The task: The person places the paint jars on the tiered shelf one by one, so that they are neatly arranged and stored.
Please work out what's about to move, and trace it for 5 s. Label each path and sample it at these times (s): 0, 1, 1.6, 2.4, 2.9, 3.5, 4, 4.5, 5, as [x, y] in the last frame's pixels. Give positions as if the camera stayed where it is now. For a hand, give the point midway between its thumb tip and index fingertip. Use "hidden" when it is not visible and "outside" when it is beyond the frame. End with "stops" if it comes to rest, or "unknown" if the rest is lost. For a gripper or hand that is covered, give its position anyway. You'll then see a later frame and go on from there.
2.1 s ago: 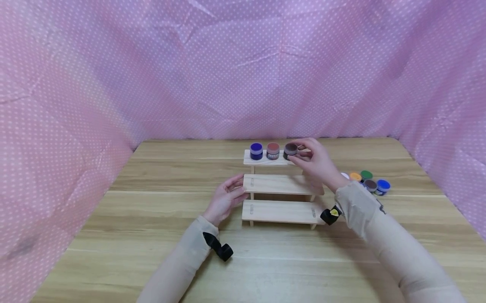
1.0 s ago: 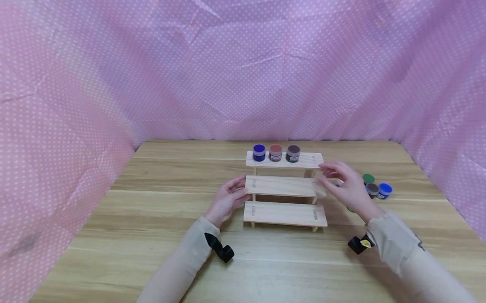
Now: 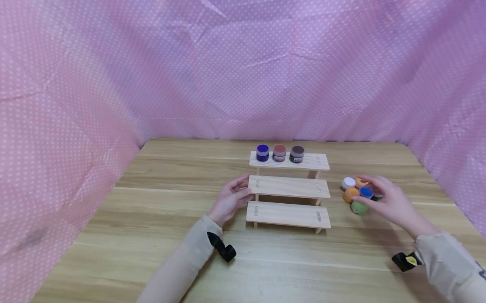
lime green paint jar: [359, 207] [359, 207] [359, 207] [359, 207] [358, 206] [359, 206] [361, 207] [364, 197] [352, 182]
right hand: [357, 190] [375, 196] [371, 199] [363, 205] [358, 205] [359, 207] [361, 208] [364, 198] [354, 184]

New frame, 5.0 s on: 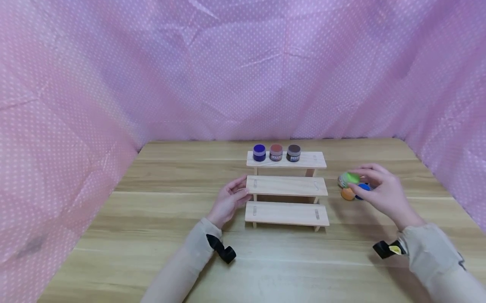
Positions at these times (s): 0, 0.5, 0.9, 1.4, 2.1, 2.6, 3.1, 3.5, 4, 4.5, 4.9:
lime green paint jar: [349, 179] [334, 167] [326, 164] [318, 157] [313, 153] stops
right hand: [351, 181] [336, 168] [327, 164] [318, 156] [312, 152] [309, 153] [307, 153] [306, 152] [305, 150] [314, 155] [328, 169]

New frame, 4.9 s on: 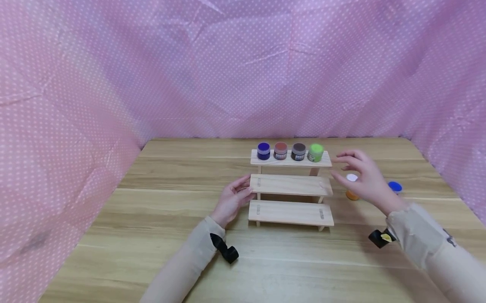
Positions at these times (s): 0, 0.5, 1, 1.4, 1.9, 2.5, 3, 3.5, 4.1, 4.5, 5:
right hand: [335, 169] [342, 182] [355, 184] [370, 180] [377, 185] [376, 189] [376, 192] [374, 194] [370, 192] stops

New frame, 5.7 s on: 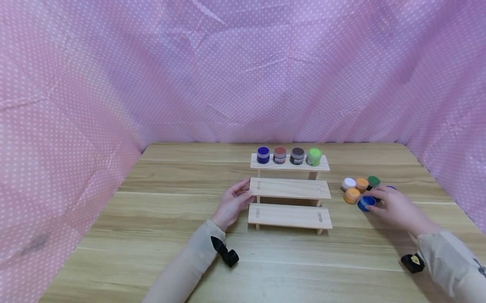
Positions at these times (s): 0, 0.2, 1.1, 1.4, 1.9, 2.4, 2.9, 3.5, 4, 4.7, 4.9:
medium blue paint jar: [366, 203] [366, 204] [362, 204] [360, 197] [347, 192] [329, 190] [315, 190] [289, 183] [274, 181] [265, 180] [264, 181]
right hand: [367, 203] [365, 205] [362, 205] [360, 198] [347, 193] [329, 193] [315, 191] [286, 186] [270, 183] [260, 180] [259, 180]

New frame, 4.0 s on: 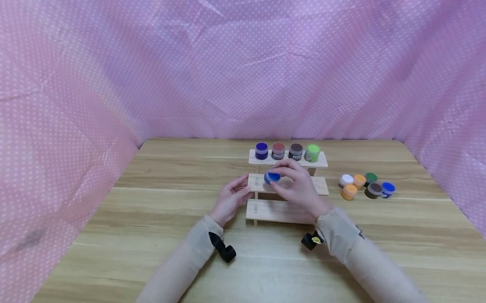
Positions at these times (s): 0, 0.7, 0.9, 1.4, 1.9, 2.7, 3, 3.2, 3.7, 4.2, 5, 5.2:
medium blue paint jar: [272, 178] [264, 177] stops
right hand: [269, 179] [258, 177] [257, 177] [255, 178] [255, 178] [255, 179] [258, 177] [265, 181] [276, 193] [290, 197] [331, 201] [340, 202]

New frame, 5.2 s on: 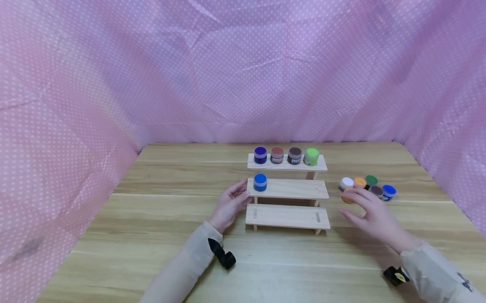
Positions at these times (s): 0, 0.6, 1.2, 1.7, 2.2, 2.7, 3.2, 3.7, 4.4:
royal blue paint jar: [388, 192] [388, 192] [388, 192] [388, 192] [388, 193] [388, 192] [390, 194] [396, 195] [397, 187]
right hand: [340, 205] [371, 202] [386, 193] [380, 195] [380, 195] [383, 193] [387, 195] [397, 194] [401, 187]

